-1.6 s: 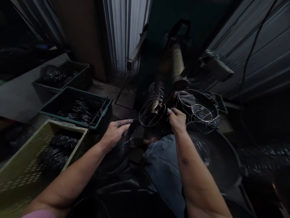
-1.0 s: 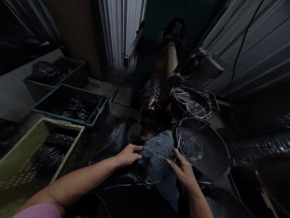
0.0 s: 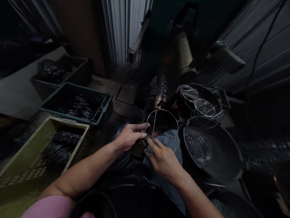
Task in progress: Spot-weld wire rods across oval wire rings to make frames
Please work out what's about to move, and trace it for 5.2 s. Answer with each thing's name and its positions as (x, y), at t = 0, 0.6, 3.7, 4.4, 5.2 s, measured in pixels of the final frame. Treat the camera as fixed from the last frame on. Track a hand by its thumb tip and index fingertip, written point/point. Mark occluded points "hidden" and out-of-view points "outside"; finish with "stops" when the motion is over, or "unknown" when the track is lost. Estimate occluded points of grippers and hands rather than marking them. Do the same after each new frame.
oval wire ring with cross rods: (162, 130) (171, 122) (161, 138) (148, 128) (151, 131)
bunch of short wire rods: hidden hidden (275, 208) (174, 130) (151, 130)
left hand: (148, 135)/(150, 125) (156, 124)/(158, 116) (153, 142)/(152, 132) (135, 131)/(136, 122) (137, 133)/(139, 124)
right hand: (151, 152)/(147, 138) (157, 141)/(153, 128) (259, 204)/(263, 197) (171, 154)/(166, 146) (159, 152)/(153, 140)

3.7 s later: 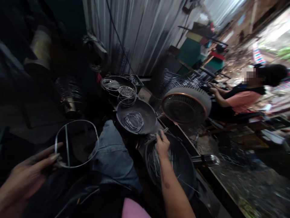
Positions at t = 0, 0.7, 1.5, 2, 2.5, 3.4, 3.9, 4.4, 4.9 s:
oval wire ring with cross rods: (77, 144) (52, 144) (57, 145) (58, 138) (54, 129) (50, 123) (65, 147) (60, 131) (59, 129)
bunch of short wire rods: (163, 131) (82, 128) (61, 144) (59, 139) (55, 128) outside (77, 122) (69, 107) (68, 109)
left hand: (63, 154)/(62, 145) (26, 161)/(34, 148) (27, 163)/(36, 148) (27, 154)/(35, 142) (23, 143)/(33, 131) outside/(42, 150) (40, 156)/(47, 147) (35, 139)/(40, 132) (30, 135)/(37, 128)
right hand: (158, 135)/(160, 130) (87, 151)/(81, 147) (79, 158)/(66, 152) (77, 151)/(67, 146) (77, 141)/(66, 136) (17, 144)/(26, 145) (74, 133)/(80, 134) (64, 116)/(73, 117) (68, 114)/(75, 115)

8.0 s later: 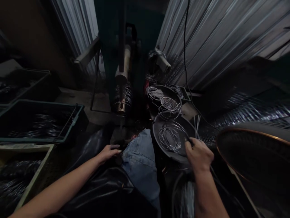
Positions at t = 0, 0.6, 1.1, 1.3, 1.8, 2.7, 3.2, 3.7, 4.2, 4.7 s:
bunch of short wire rods: (197, 126) (123, 142) (132, 134) (133, 134) (143, 131) (103, 138) (109, 129) (111, 122) (109, 120) (113, 131)
bunch of wire rings: (178, 134) (105, 160) (75, 153) (88, 147) (97, 145) (88, 136) (97, 127) (99, 121) (98, 119) (85, 131)
oval wire ring with cross rods: hidden hidden (117, 154) (119, 154) (121, 147) (117, 135) (124, 129) (126, 121) (124, 120) (114, 131)
left hand: (122, 150)/(121, 146) (93, 169)/(105, 163) (98, 159)/(105, 149) (103, 161)/(109, 145) (105, 157)/(110, 142) (101, 146)/(106, 133) (108, 137)/(113, 126) (110, 130)/(115, 119) (111, 127)/(116, 118) (97, 138)/(102, 127)
right hand: (189, 141)/(188, 139) (120, 151)/(122, 152) (128, 146)/(131, 145) (129, 145)/(133, 144) (141, 146)/(141, 142) (110, 159)/(105, 148) (115, 149)/(111, 139) (119, 142)/(115, 133) (116, 139)/(112, 133) (120, 152)/(115, 142)

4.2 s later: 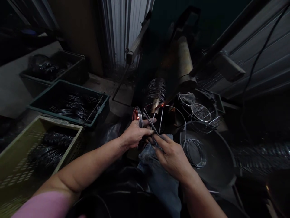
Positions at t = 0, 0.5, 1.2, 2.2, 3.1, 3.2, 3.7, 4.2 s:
bunch of short wire rods: (150, 122) (151, 134) (147, 131) (153, 121) (163, 122) (164, 120) (166, 111) (167, 111)
bunch of wire rings: (138, 118) (124, 127) (119, 122) (118, 132) (121, 128) (122, 127) (125, 119) (126, 124)
oval wire ring with cross rods: (169, 127) (154, 136) (149, 131) (150, 126) (149, 141) (149, 139) (153, 128) (155, 126)
left hand: (155, 132)/(156, 120) (137, 138)/(140, 127) (132, 133)/(136, 122) (129, 125)/(134, 121) (135, 138)/(138, 131) (136, 137)/(138, 129) (141, 125)/(142, 118) (142, 124)/(143, 117)
right hand: (157, 145)/(151, 136) (159, 161)/(153, 147) (156, 151)/(150, 142) (161, 145)/(153, 136) (160, 132)/(161, 135) (160, 130)/(162, 134) (162, 116)/(164, 118) (163, 115)/(166, 117)

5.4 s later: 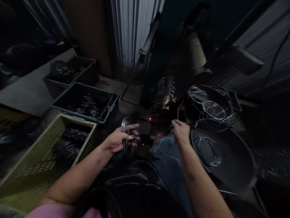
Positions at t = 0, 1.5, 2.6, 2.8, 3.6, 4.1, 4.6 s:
bunch of short wire rods: (178, 115) (152, 129) (163, 114) (164, 114) hidden hidden hidden
bunch of wire rings: (129, 137) (143, 127) (155, 111) (155, 111) (133, 117) (136, 113) (138, 111)
oval wire ring with cross rods: hidden (166, 134) (183, 120) (182, 120) (158, 128) (162, 121) (164, 119)
left hand: (133, 139)/(138, 127) (153, 139)/(155, 128) (167, 121)/(170, 116) (167, 121)/(171, 115) (145, 127)/(147, 121) (148, 120)/(150, 115) (150, 117)/(152, 113)
right hand: (170, 118)/(168, 121) (159, 157)/(153, 144) (170, 138)/(165, 128) (171, 137)/(164, 127) (166, 149)/(161, 138) (169, 141)/(164, 131) (172, 139)/(167, 129)

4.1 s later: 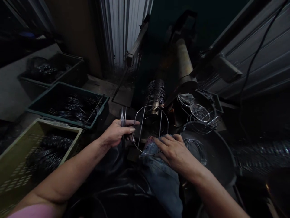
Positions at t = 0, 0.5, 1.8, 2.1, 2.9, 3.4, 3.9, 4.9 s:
bunch of wire rings: (123, 121) (125, 119) (123, 128) (125, 119) (134, 114) (142, 112) (119, 142) (129, 145)
oval wire ring with cross rods: (150, 130) (153, 127) (151, 144) (155, 133) (163, 133) (170, 130) hidden hidden
left hand: (135, 129)/(138, 123) (138, 126)/(140, 121) (136, 138)/(138, 130) (140, 128)/(141, 121) (149, 124)/(151, 117) (154, 121)/(157, 115) (123, 153)/(130, 136) (139, 158)/(139, 150)
right hand: (158, 151)/(153, 140) (161, 148)/(156, 138) (159, 132)/(161, 138) (163, 120)/(163, 125) (172, 119)/(172, 123) (179, 118)/(180, 120) unknown

